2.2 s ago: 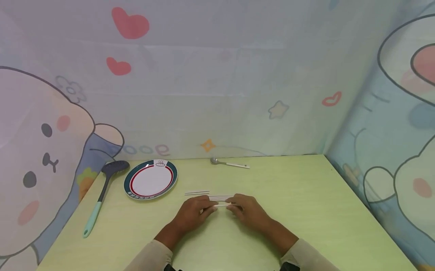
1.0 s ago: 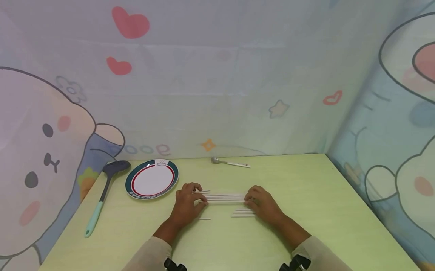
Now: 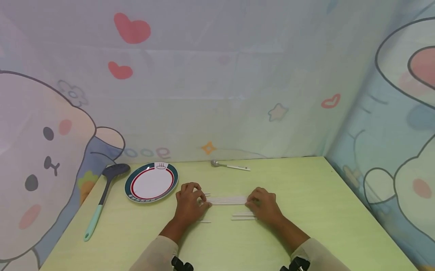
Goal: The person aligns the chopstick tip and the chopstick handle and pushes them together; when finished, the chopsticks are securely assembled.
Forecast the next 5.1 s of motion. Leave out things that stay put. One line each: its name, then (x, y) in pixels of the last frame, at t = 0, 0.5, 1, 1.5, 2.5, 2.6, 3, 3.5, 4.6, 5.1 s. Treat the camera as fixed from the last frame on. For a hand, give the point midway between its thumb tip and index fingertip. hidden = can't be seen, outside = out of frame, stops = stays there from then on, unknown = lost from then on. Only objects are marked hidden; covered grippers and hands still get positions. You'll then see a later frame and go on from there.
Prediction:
white chopstick tip: (204, 222) (204, 222) (204, 222) (205, 217) (221, 206) (221, 206) (221, 208) (220, 210) (216, 204) (216, 204)
white chopstick handle: (244, 212) (244, 212) (244, 212) (239, 212) (230, 206) (230, 205) (230, 208) (229, 210) (235, 203) (236, 203)
left hand: (207, 198) (205, 204) (202, 215) (203, 210) (218, 204) (218, 204) (218, 204) (219, 207) (213, 202) (211, 201)
right hand: (243, 199) (239, 207) (239, 208) (239, 207) (230, 203) (230, 203) (229, 204) (228, 206) (238, 200) (242, 200)

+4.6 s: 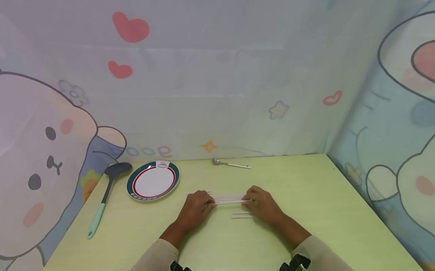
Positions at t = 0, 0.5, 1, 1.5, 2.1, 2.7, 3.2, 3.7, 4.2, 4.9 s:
white chopstick tip: (208, 192) (208, 192) (208, 192) (208, 192) (208, 192) (208, 192) (205, 193) (205, 192) (213, 194) (219, 200)
left hand: (214, 200) (213, 199) (212, 199) (212, 197) (201, 189) (198, 191) (197, 192) (198, 188) (206, 191) (212, 197)

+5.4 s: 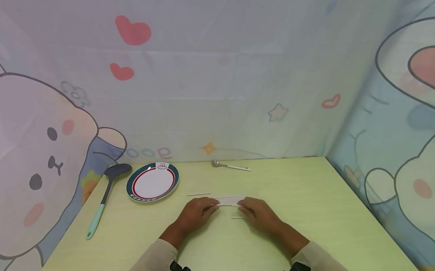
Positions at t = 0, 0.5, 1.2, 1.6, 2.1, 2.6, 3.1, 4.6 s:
white chopstick tip: (221, 205) (225, 209) (227, 212) (229, 210) (220, 206) (219, 206) (220, 206) (213, 207)
left hand: (217, 201) (222, 205) (225, 207) (227, 207) (215, 203) (216, 204) (216, 203) (197, 191)
right hand: (235, 203) (233, 206) (233, 208) (234, 208) (239, 202) (241, 203) (242, 203) (238, 215)

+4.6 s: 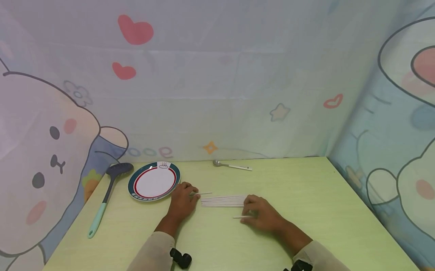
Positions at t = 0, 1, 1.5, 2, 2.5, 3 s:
white chopstick tip: (203, 193) (204, 188) (213, 198) (220, 206) (222, 211) (223, 213)
white chopstick handle: (243, 218) (238, 211) (235, 206) (232, 209) (230, 211) (230, 213)
left hand: (198, 190) (201, 186) (212, 195) (216, 203) (219, 206) (220, 209)
right hand: (239, 214) (238, 206) (236, 203) (233, 207) (232, 208) (231, 210)

